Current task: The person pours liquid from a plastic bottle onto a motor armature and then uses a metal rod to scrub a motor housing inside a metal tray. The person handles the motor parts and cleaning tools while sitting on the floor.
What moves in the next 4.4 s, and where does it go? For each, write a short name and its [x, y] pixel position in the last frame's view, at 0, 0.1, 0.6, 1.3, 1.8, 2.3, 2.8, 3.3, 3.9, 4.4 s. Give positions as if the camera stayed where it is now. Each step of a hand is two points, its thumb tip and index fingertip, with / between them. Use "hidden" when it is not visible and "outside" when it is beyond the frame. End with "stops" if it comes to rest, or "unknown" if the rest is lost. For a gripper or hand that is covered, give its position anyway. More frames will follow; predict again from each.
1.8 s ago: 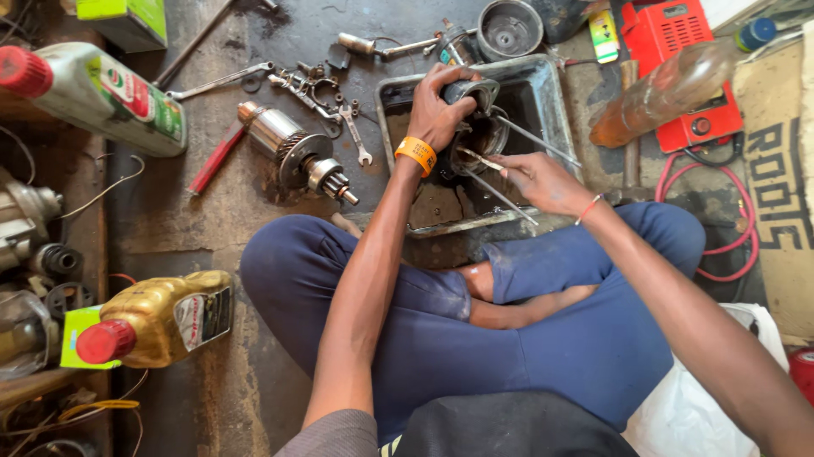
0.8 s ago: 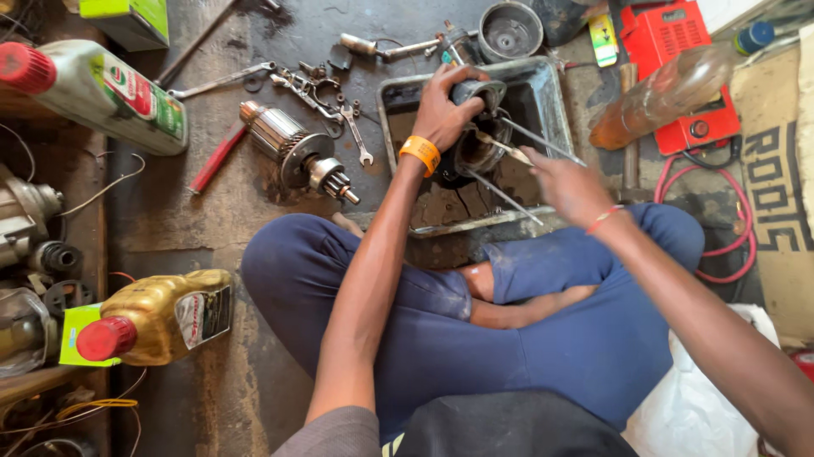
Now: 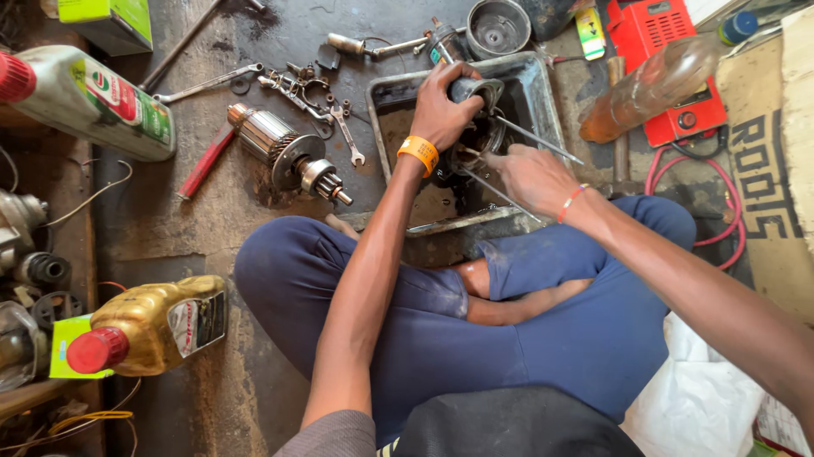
metal motor housing with two long bolts: [474, 131] [473, 130] [477, 132] [478, 137] [478, 137] [483, 136] [493, 114] [491, 117] [486, 122] [481, 122]
pale toothbrush: [478, 154] [488, 152] [500, 151] [480, 161] [490, 160] [505, 164] [550, 178] [521, 171] [512, 156] [490, 149]
left hand: [478, 100]/[472, 81] [478, 101]/[472, 82] [476, 101]/[477, 80] [481, 104]/[482, 82] [486, 104]/[487, 85] [494, 104]/[494, 83] [507, 116]/[492, 62] [511, 115]/[480, 51] [502, 97]/[484, 51] [498, 93]/[481, 50]
right hand: [509, 172]/[497, 159] [510, 170]/[494, 153] [506, 170]/[494, 156] [493, 172]/[482, 161] [519, 182]/[500, 162] [532, 191]/[511, 164] [566, 194]/[553, 175] [545, 181]/[528, 163] [545, 177]/[529, 159] [506, 167]/[493, 152]

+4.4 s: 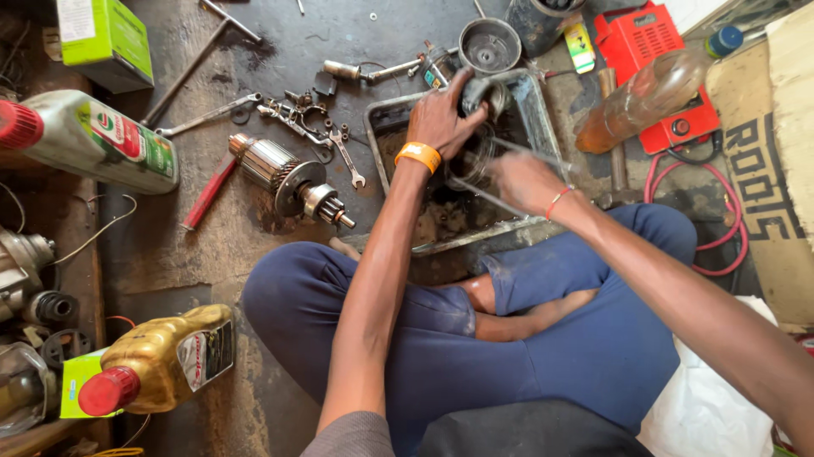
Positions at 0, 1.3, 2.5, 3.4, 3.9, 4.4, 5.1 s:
pale toothbrush: [483, 163] [522, 144] [475, 154] [467, 194] [511, 195] [501, 204] [478, 142]
left hand: [487, 109]/[468, 68] [458, 87]/[436, 54] [469, 102]/[450, 63] [491, 121]/[478, 79] [482, 154]/[447, 97] [465, 160]/[425, 110] [451, 144]/[435, 91]
right hand: [500, 179]/[486, 164] [552, 170]/[542, 149] [494, 174]/[481, 161] [497, 212]/[481, 193] [528, 204]/[517, 191] [524, 208]/[508, 194] [504, 167]/[480, 151]

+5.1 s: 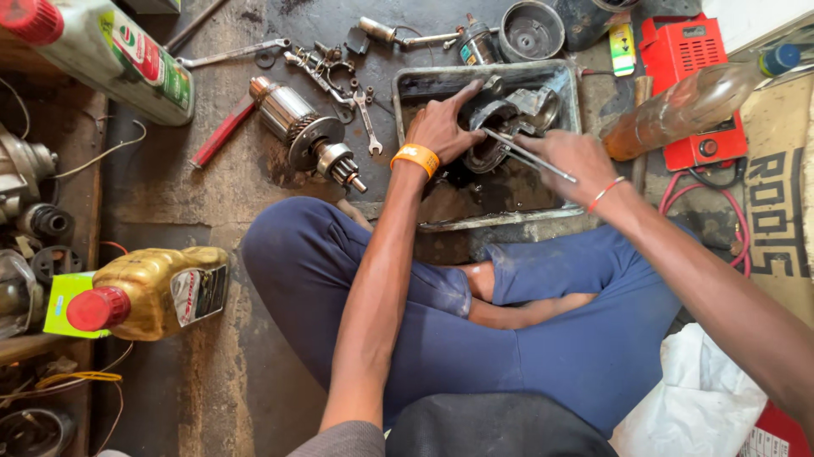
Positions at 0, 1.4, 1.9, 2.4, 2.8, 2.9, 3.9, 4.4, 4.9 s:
pale toothbrush: [514, 138] [505, 151] [513, 142] [504, 150] [507, 143] [502, 138] [489, 154] [493, 152] [497, 149]
left hand: [486, 135]/[480, 77] [491, 125]/[479, 81] [488, 122]/[483, 80] [485, 127]/[485, 86] [487, 128]/[487, 86] [486, 128]/[486, 87] [490, 129]/[497, 86] stops
right hand: [536, 168]/[514, 148] [527, 176]/[509, 155] [525, 167]/[507, 152] [516, 158]/[505, 149] [532, 157]/[507, 132] [528, 155]/[505, 133] [495, 156]/[490, 155] [506, 159]/[503, 157] [517, 165]/[514, 158]

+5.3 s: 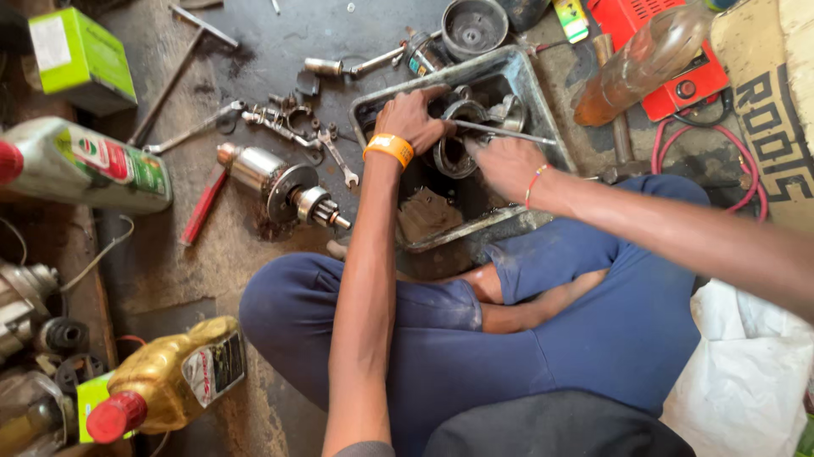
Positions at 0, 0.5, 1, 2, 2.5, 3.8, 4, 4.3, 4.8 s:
metal motor housing with two long bolts: [464, 135] [469, 148] [464, 139] [466, 137] [464, 139] [474, 112] [487, 109] [480, 108] [479, 115]
pale toothbrush: [468, 143] [470, 176] [463, 171] [473, 149] hidden [579, 151] [569, 144] [527, 141] [568, 117]
left hand: [456, 128]/[445, 87] [446, 128]/[444, 94] [452, 130]/[443, 88] [453, 128]/[445, 84] [451, 129]/[447, 86] [445, 137]/[432, 68] [454, 153]/[433, 79] [458, 157]/[426, 83] [453, 141]/[434, 74]
right hand: [487, 161]/[480, 152] [497, 185]/[484, 172] [494, 186]/[486, 179] [496, 152]/[477, 142] [501, 148]/[494, 143] [610, 170]/[590, 156] [592, 156]/[577, 143] [547, 158]/[538, 154] [588, 137]/[568, 119]

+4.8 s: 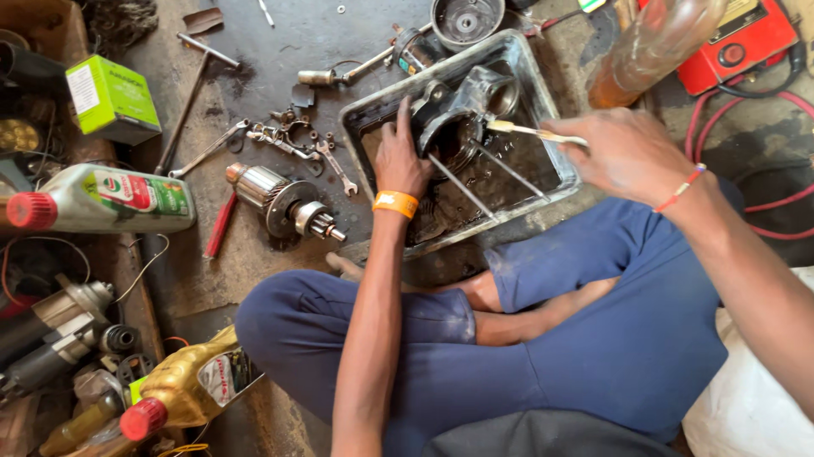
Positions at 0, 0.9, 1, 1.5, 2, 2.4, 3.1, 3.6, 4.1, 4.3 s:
metal motor housing with two long bolts: [455, 128] [450, 140] [447, 144] [452, 164] [453, 166] [455, 173] [455, 168] [453, 165] [456, 162] [459, 164]
pale toothbrush: [534, 132] [471, 139] [472, 139] [478, 139] [483, 140] [481, 152] [478, 171] hidden hidden hidden
left hand: [433, 155]/[402, 93] [428, 149]/[411, 98] [421, 147]/[410, 100] [426, 158]/[419, 118] [434, 155]/[423, 121] [430, 161]/[428, 123] [434, 160]/[432, 119] [437, 154]/[433, 118] [439, 152]/[431, 116] [439, 155]/[437, 117]
right hand: [556, 153]/[537, 133] [513, 155]/[484, 144] [510, 159]/[490, 154] [487, 161]/[489, 158] [495, 167]/[499, 161] [495, 168]/[501, 165] [497, 186]/[502, 183] [495, 175]/[499, 170] [498, 169]/[496, 165] [488, 180]/[489, 176]

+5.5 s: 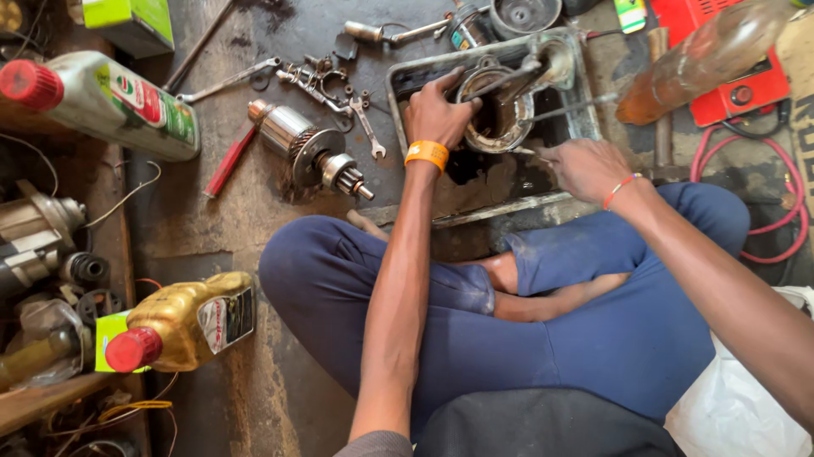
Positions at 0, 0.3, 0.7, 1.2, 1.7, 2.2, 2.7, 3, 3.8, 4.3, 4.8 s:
metal motor housing with two long bolts: [499, 107] [493, 115] [490, 112] [496, 121] [501, 130] [494, 134] stops
pale toothbrush: [532, 152] [531, 165] [532, 150] [497, 155] [500, 156] [498, 151] [511, 128] [505, 139] [501, 150] [490, 152] [497, 146]
left hand: [476, 105]/[457, 71] [474, 107]/[455, 72] [468, 108]/[455, 73] [474, 110]/[470, 74] [477, 114]/[478, 79] stops
right hand: [559, 171]/[542, 160] [549, 172]/[533, 159] [583, 175]/[550, 151] [519, 164]/[506, 152] [519, 158]/[511, 150] [538, 151]/[532, 147] [537, 160]/[524, 151] [531, 162]/[523, 154] [535, 163]/[513, 153] [521, 166]/[512, 160] [516, 150]/[510, 147]

